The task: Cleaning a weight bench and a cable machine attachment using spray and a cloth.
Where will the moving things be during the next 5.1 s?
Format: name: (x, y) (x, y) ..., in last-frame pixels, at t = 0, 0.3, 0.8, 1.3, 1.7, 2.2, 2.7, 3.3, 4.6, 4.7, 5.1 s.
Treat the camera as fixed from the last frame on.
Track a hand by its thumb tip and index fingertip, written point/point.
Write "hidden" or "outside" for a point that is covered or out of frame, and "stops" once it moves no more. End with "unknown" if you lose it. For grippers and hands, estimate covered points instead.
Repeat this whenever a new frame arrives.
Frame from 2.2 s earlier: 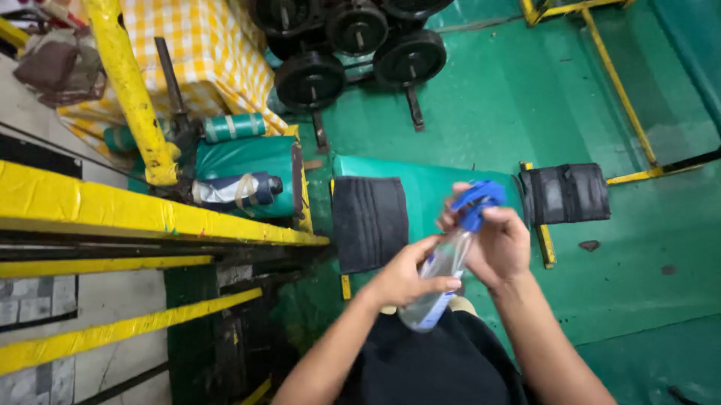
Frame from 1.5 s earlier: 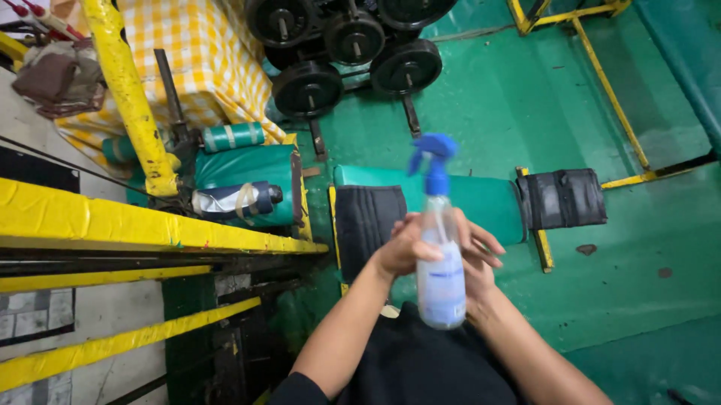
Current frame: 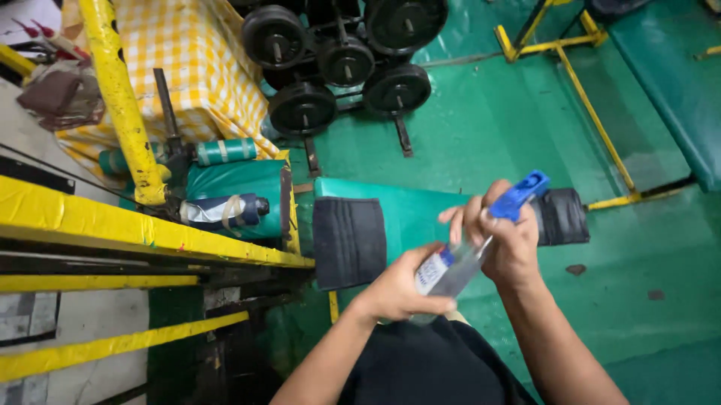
clear spray bottle with blue trigger: (467, 256) (495, 248) (500, 257) (475, 275) (431, 288) (411, 324) (384, 271) (413, 256) (410, 281) (406, 272) (415, 262)
dark gray cleaning cloth: (349, 242) (349, 242) (349, 242) (349, 242) (349, 242) (349, 242) (349, 242) (349, 242) (349, 242) (346, 260) (290, 263)
left hand: (451, 306)/(454, 254) (482, 297)/(487, 266) (504, 304)/(495, 257) (449, 301)/(479, 303) (288, 289)/(287, 286) (309, 291)/(308, 289) (303, 290)/(300, 287) (381, 290)/(373, 313) (340, 271)/(305, 253) (339, 288)/(332, 266) (321, 294)/(308, 282)
right hand: (487, 217)/(487, 213) (526, 210)/(522, 209) (539, 215)/(534, 218) (496, 254)/(442, 192) (418, 250)/(409, 271) (389, 284)/(389, 307) (352, 235)/(352, 250) (378, 219)/(379, 235) (373, 236)/(379, 255) (376, 228)/(379, 250) (384, 218)/(388, 240)

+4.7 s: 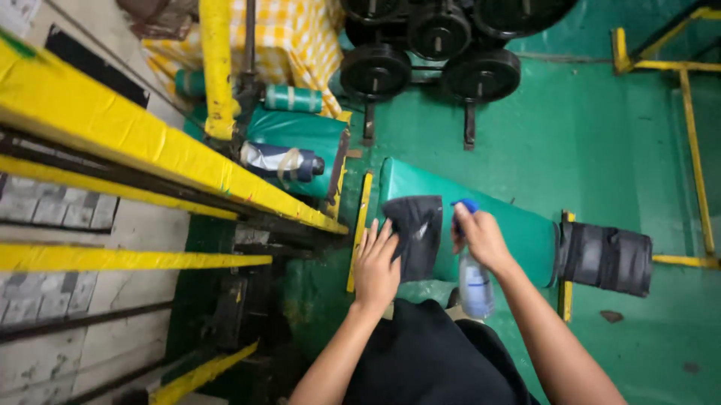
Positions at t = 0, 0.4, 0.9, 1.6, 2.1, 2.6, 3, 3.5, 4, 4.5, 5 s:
clear spray bottle with blue trigger: (473, 264) (489, 257) (566, 293) (626, 311) (519, 294) (402, 270) (372, 281) (392, 270) (379, 279) (332, 247) (344, 248)
dark gray cleaning cloth: (412, 234) (367, 220) (447, 191) (453, 197) (446, 233) (440, 224) (437, 207) (443, 215) (426, 205) (393, 229) (394, 214)
left hand: (398, 259)/(398, 236) (390, 261)/(381, 245) (483, 211)/(475, 174) (488, 202)/(467, 174) (475, 266)/(463, 235) (416, 279)/(416, 237) (391, 279)/(385, 270) (404, 259)/(401, 253) (387, 268)/(380, 260) (350, 244)/(346, 231) (356, 243)/(360, 229)
right hand: (454, 210)/(448, 234) (470, 202)/(463, 227) (561, 236)/(542, 249) (618, 257)/(597, 265) (517, 241)/(498, 248) (432, 219)/(416, 209) (432, 197)/(451, 176) (438, 237)/(453, 202) (416, 219)/(439, 181) (373, 262)/(390, 221) (371, 237)/(385, 199)

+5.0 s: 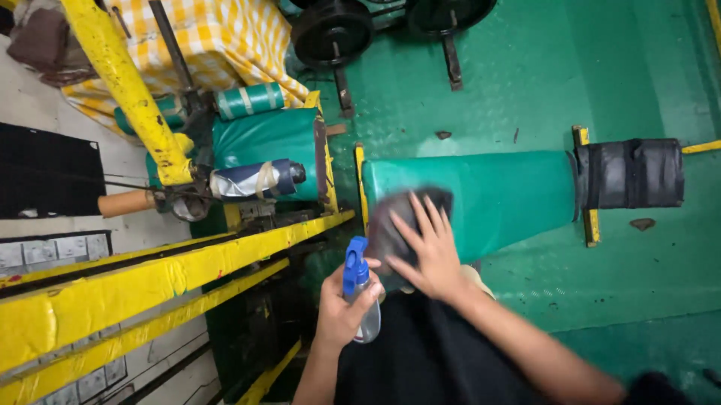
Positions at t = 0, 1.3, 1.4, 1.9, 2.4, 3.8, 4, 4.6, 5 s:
clear spray bottle with blue trigger: (363, 297) (483, 247) (486, 251) (497, 255) (513, 220) (533, 298) (470, 278) (381, 299) (358, 323)
dark gray cleaning cloth: (408, 228) (501, 210) (500, 211) (507, 209) (519, 206) (585, 253) (519, 248) (440, 241) (421, 191)
left hand: (375, 289)/(374, 267) (495, 242)/(472, 226) (497, 245)/(476, 228) (509, 246)/(481, 230) (528, 225)/(510, 212) (553, 286)/(528, 278) (492, 266)/(463, 247) (396, 277)/(378, 246) (376, 299)/(371, 279)
right hand: (389, 261)/(393, 214) (518, 249)/(517, 220) (514, 239)/(509, 219) (487, 163)/(488, 156) (516, 169)/(516, 164) (609, 209)/(610, 201) (535, 187)/(536, 177) (415, 269)/(430, 214) (405, 184)/(411, 158)

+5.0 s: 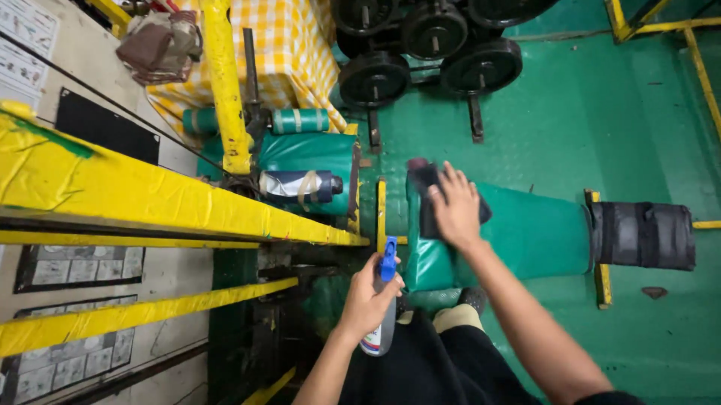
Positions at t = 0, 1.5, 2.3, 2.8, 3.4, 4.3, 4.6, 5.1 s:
clear spray bottle with blue trigger: (382, 299) (439, 263) (401, 287) (386, 294) (398, 296) (394, 300) (399, 294) (461, 271)
dark gray cleaning cloth: (446, 200) (482, 243) (479, 226) (458, 248) (422, 229) (441, 236) (462, 236) (502, 234)
left hand: (401, 279)/(398, 263) (452, 238)/(445, 215) (431, 257)/(425, 238) (410, 257)/(406, 239) (425, 262)/(422, 246) (423, 267)/(421, 254) (427, 262)/(425, 245) (488, 236)/(479, 229)
right hand: (432, 192)/(440, 171) (469, 279)/(468, 242) (465, 230)/(482, 200) (437, 269)/(456, 229) (401, 255)/(406, 215) (414, 256)/(434, 217) (438, 246)/(461, 212) (482, 248)/(499, 217)

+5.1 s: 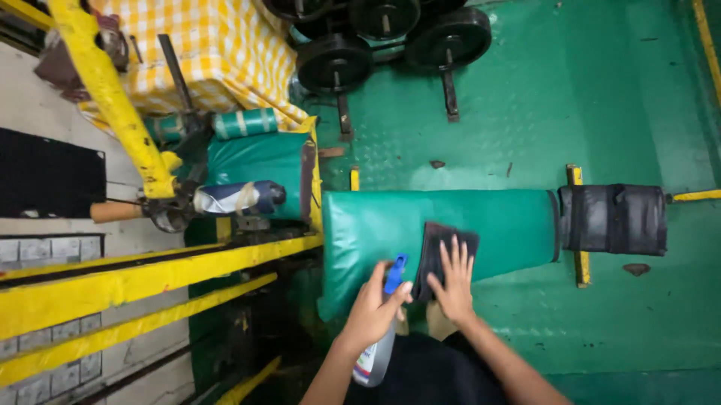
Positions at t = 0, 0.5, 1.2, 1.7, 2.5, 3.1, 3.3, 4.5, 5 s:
clear spray bottle with blue trigger: (381, 323) (454, 292) (449, 299) (412, 296) (344, 304) (331, 307) (330, 309) (334, 307) (359, 289)
dark gray cleaning cloth: (446, 261) (480, 244) (483, 240) (485, 233) (429, 223) (410, 229) (418, 238) (440, 230) (460, 233)
left hand: (409, 285)/(405, 272) (468, 256)/(475, 248) (446, 247)/(457, 246) (431, 242)/(425, 250) (371, 260)/(375, 258) (360, 261)/(366, 258) (359, 262)/(366, 258) (363, 260)/(368, 258) (389, 248)/(392, 245)
right hand: (426, 275)/(443, 243) (463, 257)/(479, 226) (468, 253)/(485, 223) (470, 229)/(488, 209) (408, 216)/(429, 196) (405, 235)/(422, 212) (402, 254)/(424, 230) (422, 229)/(441, 202) (447, 237)/(459, 210)

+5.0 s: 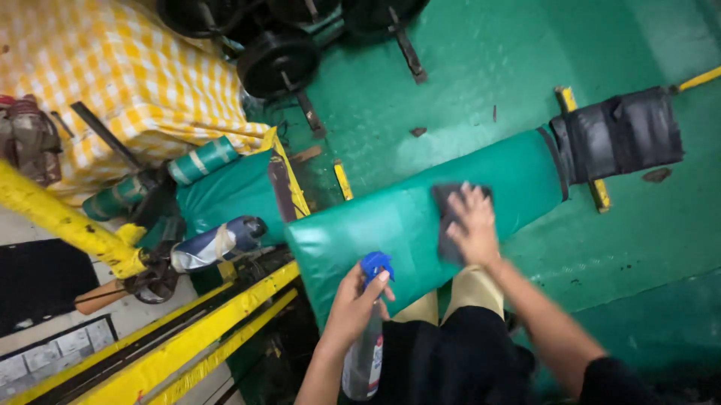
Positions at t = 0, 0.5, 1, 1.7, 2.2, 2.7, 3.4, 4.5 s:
clear spray bottle with blue trigger: (366, 326) (471, 263) (483, 237) (466, 235) (469, 222) (496, 217) (469, 255) (470, 317)
dark gray cleaning cloth: (461, 220) (486, 216) (485, 200) (512, 156) (503, 176) (533, 124) (470, 180) (557, 265)
left hand: (386, 274)/(389, 266) (487, 207)/(487, 215) (491, 183)/(480, 192) (472, 192)/(469, 199) (476, 186)/(475, 181) (500, 186)/(499, 184) (475, 215)/(472, 207) (475, 260)/(459, 253)
right hand: (448, 228)/(452, 196) (472, 235)/(469, 212) (472, 210)/(471, 185) (503, 152)/(507, 135) (492, 184)/(492, 157) (528, 120)/(539, 103) (465, 183)/(468, 159) (638, 209)/(560, 221)

